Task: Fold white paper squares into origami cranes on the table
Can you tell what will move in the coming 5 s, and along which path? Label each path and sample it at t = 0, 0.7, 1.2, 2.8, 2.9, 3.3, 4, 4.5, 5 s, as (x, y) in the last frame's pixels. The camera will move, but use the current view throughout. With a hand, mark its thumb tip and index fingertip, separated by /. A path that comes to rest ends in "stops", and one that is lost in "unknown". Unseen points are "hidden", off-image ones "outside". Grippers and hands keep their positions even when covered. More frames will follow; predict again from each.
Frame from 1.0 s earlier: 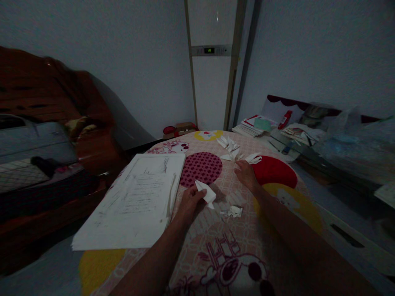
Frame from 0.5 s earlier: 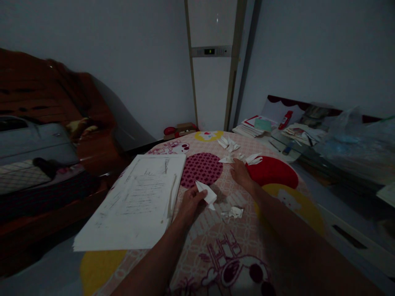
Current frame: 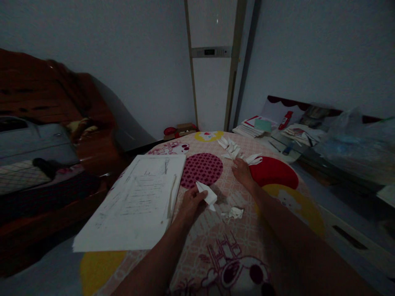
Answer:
white origami crane: (207, 195) (208, 196) (209, 197) (215, 216) (215, 216) (215, 216) (216, 216) (208, 192) (210, 194)
left hand: (210, 192)/(208, 192) (210, 192)/(209, 192) (211, 193)/(210, 192) (215, 207)/(219, 190) (213, 206)/(218, 187) (212, 208)/(219, 192) (218, 209)/(211, 209) (208, 198)/(210, 192) (211, 200)/(215, 196)
right hand: (233, 167)/(230, 163) (236, 167)/(234, 167) (236, 151)/(232, 151) (239, 144)/(240, 143) (239, 144)/(240, 143) (243, 146)/(242, 146) (236, 211)/(235, 204) (222, 211)/(222, 209) (217, 199)/(213, 199)

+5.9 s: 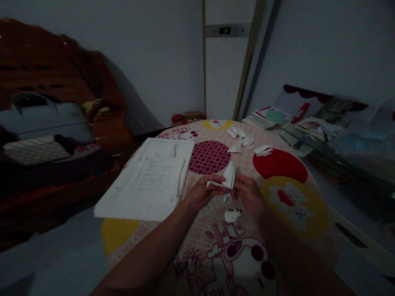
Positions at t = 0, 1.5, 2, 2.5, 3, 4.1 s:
right hand: (231, 181)/(231, 184) (232, 179)/(231, 178) (231, 180)/(229, 182) (232, 184)/(230, 184) (234, 181)/(233, 181) (233, 178)/(232, 176)

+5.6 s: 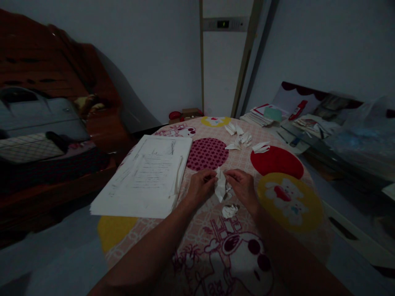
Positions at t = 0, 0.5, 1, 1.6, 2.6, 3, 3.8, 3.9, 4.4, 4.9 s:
white origami crane: (220, 184) (221, 188) (221, 190) (221, 187) (227, 179) (221, 175) (224, 177) (225, 177) (221, 177) (224, 175)
left hand: (216, 180)/(217, 180) (218, 180)/(216, 180) (221, 179)/(216, 185) (219, 177)/(214, 183) (224, 189)/(222, 183) (221, 182)/(216, 181) (222, 179)/(224, 181) (222, 177)/(223, 183) stops
right hand: (227, 177)/(224, 177) (223, 179)/(223, 182) (223, 181)/(224, 185) (225, 179)/(229, 185) (231, 175)/(231, 179) (224, 178)/(225, 180) (226, 177)/(226, 179) (226, 177)/(225, 179) (225, 178)/(222, 181) (229, 174)/(227, 181)

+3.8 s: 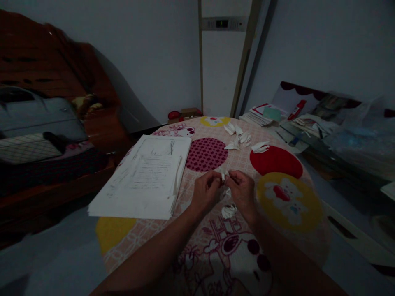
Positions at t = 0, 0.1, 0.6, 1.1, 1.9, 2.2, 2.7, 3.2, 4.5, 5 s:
left hand: (221, 179)/(223, 181) (221, 177)/(222, 183) (219, 174)/(220, 180) (221, 174)/(221, 176) (220, 173)/(220, 174) (218, 171)/(220, 173) (217, 172)/(218, 173) (216, 174)/(217, 174) (212, 175)/(212, 170) (213, 177)/(212, 171)
right hand: (226, 177)/(225, 179) (226, 177)/(225, 179) (225, 178)/(221, 181) (228, 174)/(227, 181) (229, 174)/(230, 177) (230, 175)/(233, 177) (231, 173)/(232, 174) (232, 171)/(231, 175) stops

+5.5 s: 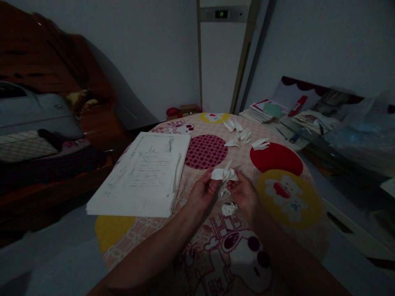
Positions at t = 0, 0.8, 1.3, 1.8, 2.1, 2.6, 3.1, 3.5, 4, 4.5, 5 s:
white origami crane: (225, 174) (233, 171) (233, 170) (235, 170) (232, 171) (227, 176) (227, 176) (228, 176) stops
left hand: (214, 175)/(212, 169) (210, 174)/(207, 168) (219, 176)/(218, 170) (226, 174)/(223, 174) (222, 171)/(219, 170) (225, 173)/(223, 173) unknown
right hand: (234, 169)/(234, 173) (248, 160)/(247, 167) (239, 167)/(243, 166) (240, 166)/(241, 170) (236, 168)/(236, 170) (231, 174)/(231, 174) (233, 174)/(231, 175) (233, 174)/(230, 177) (232, 173)/(234, 176) (232, 174)/(232, 176) (234, 170)/(236, 176)

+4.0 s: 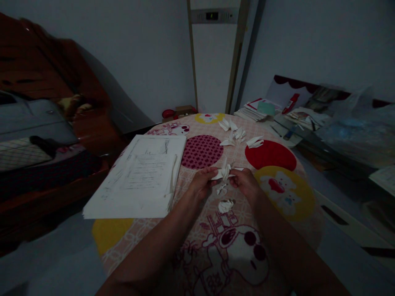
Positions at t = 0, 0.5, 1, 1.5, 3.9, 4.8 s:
white origami crane: (225, 173) (224, 176) (226, 173) (226, 169) (239, 145) (239, 145)
left hand: (220, 173)/(218, 171) (219, 173)/(215, 171) (218, 173)/(217, 171) (218, 171)/(216, 167) (213, 168)/(212, 165) (214, 170)/(213, 167)
right hand: (227, 171)/(229, 174) (228, 172)/(228, 175) (229, 169)/(232, 174) (230, 163)/(234, 170) unknown

